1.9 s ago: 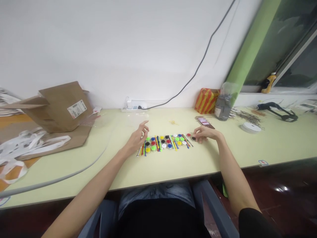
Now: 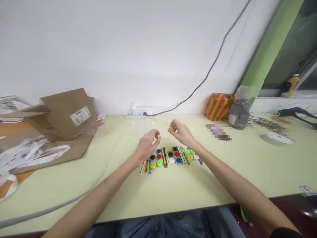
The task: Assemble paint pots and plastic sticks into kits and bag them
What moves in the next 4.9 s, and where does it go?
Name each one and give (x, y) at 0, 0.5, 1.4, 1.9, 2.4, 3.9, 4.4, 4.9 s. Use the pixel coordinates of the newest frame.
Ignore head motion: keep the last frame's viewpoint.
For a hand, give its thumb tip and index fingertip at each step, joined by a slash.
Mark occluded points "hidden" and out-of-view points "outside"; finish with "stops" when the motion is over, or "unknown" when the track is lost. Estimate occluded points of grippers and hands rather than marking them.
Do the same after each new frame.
yellow-lidded paint pot: (171, 128) (164, 138) (162, 142) (165, 140) (165, 139) (149, 134) (152, 137) (162, 141)
yellow plastic stick: (168, 125) (165, 142) (166, 146) (166, 142) (164, 142) (200, 149) (200, 152) (200, 153)
left hand: (160, 138)/(160, 136) (162, 143)/(161, 143) (162, 145)/(163, 143) (165, 149)/(162, 151) (162, 145)/(162, 144) (150, 136)/(149, 136) (153, 138)/(152, 138) (163, 145)/(163, 142)
right hand: (170, 130)/(171, 128) (161, 144)/(160, 140) (164, 145)/(161, 143) (163, 145)/(166, 147) (164, 143)/(163, 144) (193, 144)/(199, 145) (191, 147)/(201, 148) (184, 138)/(189, 142)

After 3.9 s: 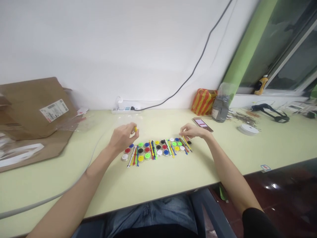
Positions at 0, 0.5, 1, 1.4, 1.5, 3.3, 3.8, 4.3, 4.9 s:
yellow-lidded paint pot: (136, 129) (138, 131) (149, 135) (152, 139) (154, 140) (192, 149) stops
left hand: (136, 130)/(135, 130) (140, 132)/(138, 132) (150, 139)/(150, 136) (155, 144)/(152, 140) (156, 145)/(152, 141) (124, 130)/(127, 129) (113, 138)/(111, 139) (118, 142)/(115, 141) (125, 143)/(129, 142)
right hand: (179, 137)/(184, 138) (178, 140)/(187, 141) (171, 132)/(176, 135) (155, 142)/(155, 142) (155, 142)/(154, 141) (183, 123)/(184, 122) (185, 131)/(187, 130) (186, 131)/(191, 127) (184, 132)/(189, 127)

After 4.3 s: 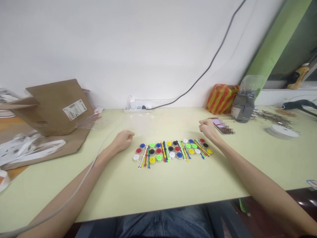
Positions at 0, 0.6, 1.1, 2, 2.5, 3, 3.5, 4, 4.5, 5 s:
blue-lidded paint pot: (142, 145) (142, 145) hidden hidden (140, 140) (141, 133) (154, 129) (157, 134) (159, 134) (159, 136)
white plastic stick: (142, 158) (142, 158) (142, 158) (142, 158) (141, 162) (146, 138) (158, 131) (157, 137) (157, 139) (161, 137)
left hand: (129, 140)/(127, 139) (136, 142)/(140, 141) (144, 143)/(139, 147) (142, 142)/(143, 142) (140, 145)/(141, 146) (143, 134)/(145, 129) (159, 131)/(159, 129) (158, 137)/(160, 132) (160, 139)/(161, 132) (160, 140)/(163, 134)
right hand: (201, 131)/(207, 126) (199, 132)/(205, 127) (199, 133)/(203, 129) (145, 153)/(142, 156) (142, 158)/(141, 161) (147, 138)/(147, 142) (161, 131)/(160, 130) (161, 134)/(163, 135) stops

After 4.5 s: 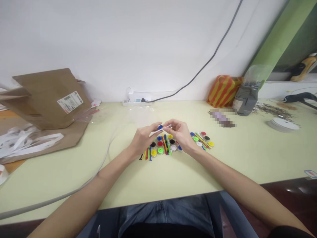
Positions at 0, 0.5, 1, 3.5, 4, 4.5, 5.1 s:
blue-lidded paint pot: (160, 127) (161, 128) (160, 128) (146, 120) (145, 120) (146, 119) (158, 128)
white plastic stick: (158, 132) (163, 130) (161, 130) (142, 125) (142, 126) (147, 128) (153, 131)
blue plastic stick: (150, 153) (150, 153) (150, 153) (150, 153) (147, 158) (154, 142) (162, 122)
left hand: (161, 132)/(162, 125) (162, 133)/(165, 127) (161, 132)/(163, 127) (145, 123)/(149, 118) (146, 124)/(149, 119) (146, 128)/(149, 121) (159, 130)/(159, 126)

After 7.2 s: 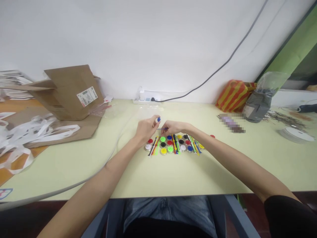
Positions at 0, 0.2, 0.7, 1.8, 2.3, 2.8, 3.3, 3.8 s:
blue-lidded paint pot: (158, 119) (158, 120) (165, 122) (172, 127) stops
blue plastic stick: (165, 130) (164, 129) (179, 120) (170, 129) (169, 130) (170, 129) stops
left hand: (159, 122)/(160, 118) (159, 123)/(160, 118) (168, 126)/(168, 122) (173, 131)/(175, 126) (173, 131)/(175, 126) (172, 131)/(175, 126) (168, 131)/(173, 125) (169, 131)/(174, 125)
right hand: (165, 137)/(163, 138) (165, 136)/(163, 135) (178, 119)/(171, 127) (176, 127)/(175, 127) (175, 127)/(175, 128) stops

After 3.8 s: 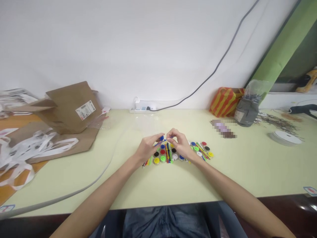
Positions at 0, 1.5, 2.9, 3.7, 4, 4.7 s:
blue-lidded paint pot: (161, 138) (174, 133) hidden hidden hidden (174, 133)
white plastic stick: (160, 142) (172, 133) hidden hidden hidden hidden
blue plastic stick: (162, 140) (172, 131) stops
left hand: (161, 142)/(165, 136) (146, 137)/(147, 141) (149, 138)/(146, 141) (151, 140)/(146, 145) stops
right hand: (167, 138)/(168, 140) (180, 131)/(178, 130) (161, 142)/(157, 142) (167, 142)/(164, 144) stops

